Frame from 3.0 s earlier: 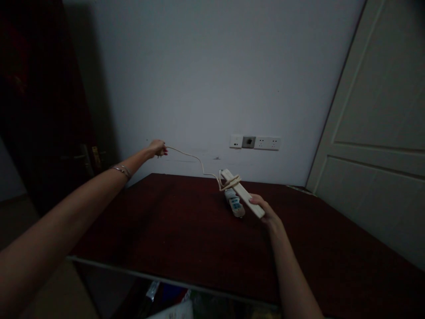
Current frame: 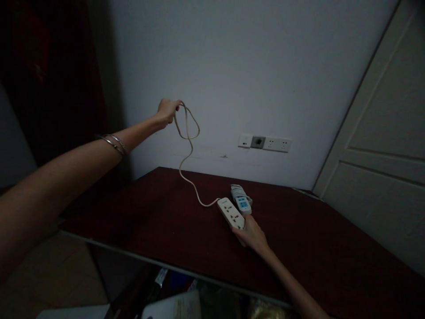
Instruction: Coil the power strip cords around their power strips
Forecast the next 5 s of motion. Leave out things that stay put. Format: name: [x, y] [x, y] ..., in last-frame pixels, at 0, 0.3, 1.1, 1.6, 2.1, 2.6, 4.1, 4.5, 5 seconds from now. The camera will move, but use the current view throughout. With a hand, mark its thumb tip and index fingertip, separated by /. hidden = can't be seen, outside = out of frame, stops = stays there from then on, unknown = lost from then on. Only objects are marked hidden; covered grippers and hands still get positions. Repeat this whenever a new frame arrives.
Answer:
long white power strip with cord: [232, 216] [234, 221] [238, 227] stops
left hand: [181, 101]/[179, 110] [204, 108]/[200, 118] [243, 171]/[231, 178] [231, 163]/[231, 162] [209, 151]/[214, 151] [224, 175]/[221, 176] [229, 179]/[230, 175] [232, 179]/[233, 179] [204, 179]/[205, 172]
right hand: [234, 227]/[240, 218] [235, 230]/[243, 225] [252, 170]/[241, 167] [239, 169]/[240, 170] [243, 185]/[241, 185] [232, 178]/[233, 179] [243, 165]/[238, 168] [240, 166]/[234, 165] [239, 175]/[236, 185]

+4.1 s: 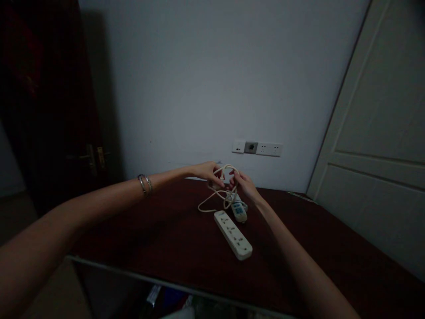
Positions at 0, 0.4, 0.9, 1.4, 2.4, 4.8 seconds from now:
left hand: [222, 186]/[224, 182] [224, 186]/[226, 186] [197, 186]/[199, 180] [197, 169]/[196, 172] [239, 190]/[240, 200] [203, 217]/[203, 217]
right hand: [235, 172]/[231, 175] [232, 173]/[226, 172] [232, 182]/[229, 192] [221, 195]/[221, 195] [274, 134]/[271, 137] [316, 176]/[321, 174]

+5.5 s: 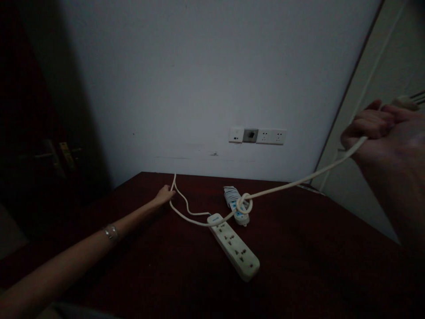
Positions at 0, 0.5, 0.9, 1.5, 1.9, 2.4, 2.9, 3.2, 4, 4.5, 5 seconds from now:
left hand: [175, 193]/[173, 189] [190, 186]/[187, 182] [211, 193]/[213, 183] [215, 188]/[205, 178] [200, 180]/[195, 179] [206, 185]/[206, 174] [210, 193]/[214, 176] [208, 191]/[212, 171] [206, 198]/[217, 178] [207, 198]/[216, 178] [207, 208]/[220, 192]
right hand: [383, 114]/[400, 103] [345, 106]/[355, 100] unknown

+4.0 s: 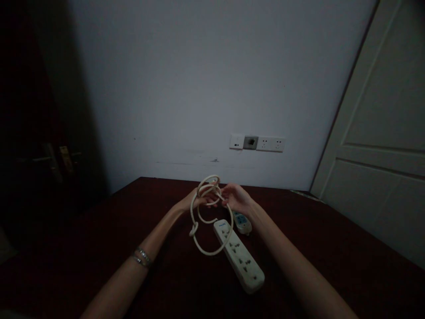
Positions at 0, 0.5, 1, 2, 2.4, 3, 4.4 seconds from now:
left hand: [209, 205]/[220, 185] [210, 205]/[219, 184] [210, 216]/[224, 199] [205, 206]/[212, 194] [205, 209]/[215, 196] [200, 195]/[203, 184] [207, 215]/[217, 190]
right hand: [220, 189]/[219, 191] [216, 191]/[217, 192] [225, 164]/[226, 164] [257, 147]/[258, 146] [262, 166]/[265, 169] [220, 194]/[215, 195] [232, 193]/[234, 196]

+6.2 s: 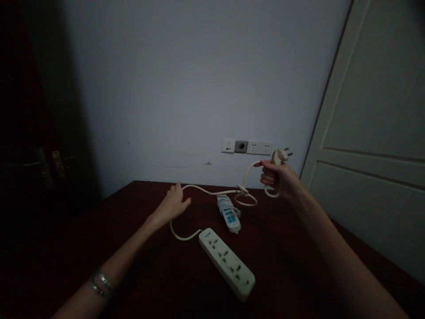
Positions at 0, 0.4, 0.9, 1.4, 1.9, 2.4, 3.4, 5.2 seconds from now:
long white power strip with cord: [226, 261] [225, 265] [225, 264] [224, 268] [225, 268] [226, 267] [218, 283] [222, 263]
left hand: [196, 200]/[192, 189] [217, 201]/[219, 204] [210, 212]/[212, 216] [224, 197]/[227, 194] [201, 186]/[203, 180] [188, 202]/[191, 194] unknown
right hand: [258, 163]/[257, 167] [257, 160]/[256, 164] [268, 169]/[268, 173] [216, 177]/[218, 182] [217, 181]/[221, 184] [231, 178]/[229, 182] [209, 197]/[205, 200] [226, 167]/[226, 170]

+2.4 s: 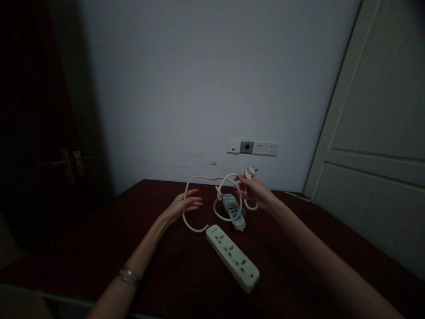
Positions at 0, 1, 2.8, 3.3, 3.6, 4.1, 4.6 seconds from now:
right hand: [237, 177]/[235, 180] [220, 188]/[215, 192] [233, 166]/[232, 169] [237, 210]/[233, 213] unknown

